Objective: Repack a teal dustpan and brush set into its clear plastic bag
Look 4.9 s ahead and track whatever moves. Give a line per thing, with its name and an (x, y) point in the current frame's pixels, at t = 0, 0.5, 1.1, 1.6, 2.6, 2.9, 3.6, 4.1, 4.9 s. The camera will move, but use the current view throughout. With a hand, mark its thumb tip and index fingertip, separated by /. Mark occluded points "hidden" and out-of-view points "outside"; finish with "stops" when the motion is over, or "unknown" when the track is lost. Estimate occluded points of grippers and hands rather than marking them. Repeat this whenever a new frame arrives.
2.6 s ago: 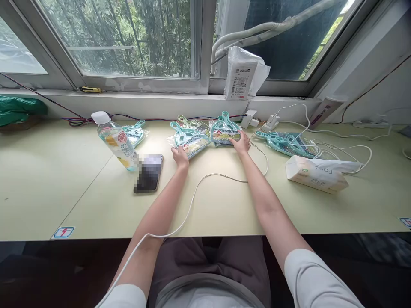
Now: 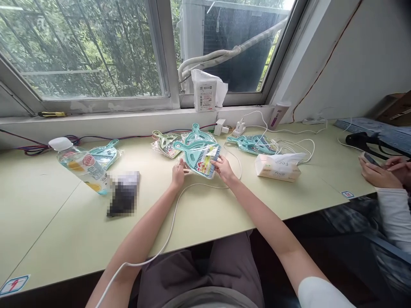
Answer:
teal dustpan: (201, 158) (208, 151) (199, 159) (194, 161) (207, 174) (210, 178) (183, 156) (197, 176) (201, 182)
teal hand brush: (198, 157) (205, 150) (197, 157) (193, 160) (205, 168) (208, 170) (237, 155) (225, 174) (221, 174)
colorful paper label card: (208, 161) (215, 156) (207, 159) (210, 157) (236, 162) stops
clear plastic bag: (191, 158) (145, 146) (148, 156) stops
left hand: (183, 158)/(190, 164) (140, 161)/(151, 158) (182, 156)/(188, 160) (184, 161)/(184, 158) (201, 165)/(202, 160) (201, 165)/(205, 160) (167, 152)/(167, 163) (184, 165)/(180, 172) (187, 169)/(180, 177)
right hand: (211, 161)/(214, 155) (218, 157)/(221, 152) (211, 161)/(213, 155) (210, 158)/(210, 164) (204, 164)/(205, 162) (207, 165)/(212, 166) (234, 147)/(232, 149) (220, 166)/(222, 166) (215, 166)/(217, 166)

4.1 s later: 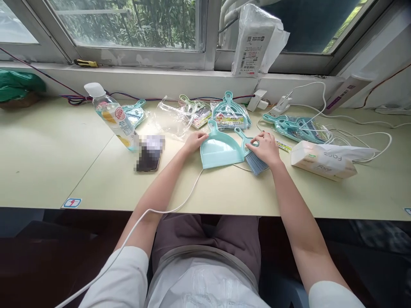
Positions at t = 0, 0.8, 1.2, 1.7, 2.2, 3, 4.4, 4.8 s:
teal dustpan: (220, 151) (223, 157) (244, 160) (247, 161) (245, 159) (243, 155) stops
teal hand brush: (252, 154) (247, 153) (240, 158) (245, 158) (245, 156) (242, 152) stops
left hand: (209, 136)/(203, 143) (211, 141)/(203, 148) (226, 154)/(227, 152) (223, 156)/(227, 149) (223, 153)/(228, 151) (221, 151)/(226, 149) stops
right hand: (248, 144)/(250, 145) (243, 143)/(245, 143) (235, 149)/(236, 148) (235, 153)/(234, 151) (235, 152)/(234, 152) (234, 150)/(232, 149) stops

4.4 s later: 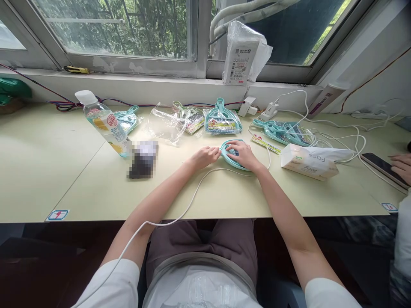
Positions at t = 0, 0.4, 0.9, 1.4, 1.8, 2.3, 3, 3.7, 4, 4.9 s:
teal dustpan: (236, 157) (235, 157) (232, 155) (220, 139) (221, 141) (222, 141) (220, 144) (219, 140) (217, 139) (227, 139)
teal hand brush: (234, 155) (234, 154) (230, 148) (218, 137) (219, 139) (220, 139) (218, 140) (216, 137) (215, 136) (225, 136)
colorful paper label card: (265, 145) (265, 145) (265, 145) (263, 142) (250, 144) (255, 143) (237, 135) (228, 142) (225, 144) (237, 142)
left hand: (214, 154)/(219, 154) (216, 154)/(221, 154) (239, 158)/(238, 144) (211, 142)/(211, 137) (211, 141)/(212, 139) (211, 141)/(212, 139) (212, 139)/(215, 140) (213, 147)/(212, 138) (215, 149)/(212, 138) (186, 134)/(186, 127)
right hand: (228, 154)/(226, 153) (227, 153)/(225, 151) (230, 142)/(230, 136) (255, 145)/(256, 141) (250, 143)/(248, 146) (246, 144)/(245, 140) (231, 142)/(226, 132) (221, 151)/(216, 137) (232, 142)/(232, 128) (235, 143)/(237, 139)

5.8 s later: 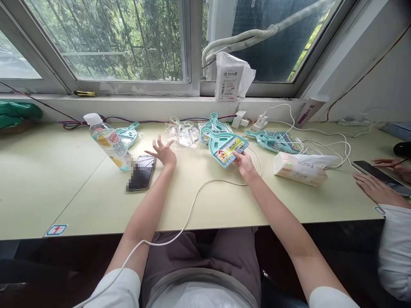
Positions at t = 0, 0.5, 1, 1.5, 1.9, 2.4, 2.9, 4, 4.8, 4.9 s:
teal dustpan: (227, 148) (221, 151) (215, 156) (215, 156) (214, 155) (216, 154) (218, 148) (227, 146) (218, 149) (219, 149)
teal hand brush: (224, 145) (219, 149) (212, 155) (212, 155) (212, 152) (214, 151) (215, 145) (224, 143) (215, 147) (217, 147)
colorful paper label card: (231, 151) (226, 153) (221, 157) (219, 157) (219, 155) (220, 155) (223, 153) (231, 150) (221, 152) (223, 151)
clear plastic bag: (182, 136) (182, 140) (183, 137) (181, 134) (186, 136) (190, 134) (188, 135) (192, 135) stops
left hand: (169, 149)/(175, 142) (188, 148)/(181, 139) (182, 149)/(185, 146) (187, 147)/(189, 144) (192, 148)/(193, 146) (203, 150)/(204, 148) (192, 143)/(176, 137) (193, 146)/(185, 132) (201, 148)/(200, 139) (202, 149)/(201, 138)
right hand: (233, 152)/(235, 149) (229, 153)/(231, 149) (225, 156)/(225, 152) (223, 156)/(224, 152) (223, 155)/(224, 151) (222, 155)/(224, 151) (226, 153)/(227, 150) (233, 150)/(235, 148) (226, 153)/(227, 150) (227, 152)/(229, 149)

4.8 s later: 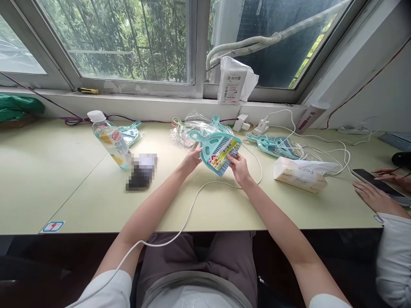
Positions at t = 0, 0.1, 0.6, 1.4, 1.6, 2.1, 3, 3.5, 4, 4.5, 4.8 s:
clear plastic bag: (195, 133) (195, 133) (202, 139) (206, 140) (203, 145) (207, 147) (219, 146) (217, 149) (211, 153) (222, 150) (222, 151)
left hand: (203, 149)/(202, 140) (204, 150)/(203, 139) (210, 157)/(215, 154) (213, 175)/(218, 164) (206, 156)/(209, 152) (206, 148)/(217, 148) (214, 152)/(217, 146) (192, 143)/(209, 143) (204, 150)/(213, 150) (221, 159)/(219, 150) (220, 160)/(216, 150)

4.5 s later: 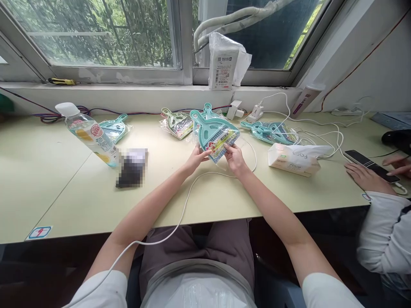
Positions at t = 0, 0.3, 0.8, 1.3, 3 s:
colorful paper label card: (222, 144) (220, 146) (219, 146) (219, 146) (213, 147)
left hand: (213, 150)/(211, 140) (212, 151)/(208, 140) (214, 154)/(207, 142) (211, 153)/(207, 146) (201, 154)/(206, 150)

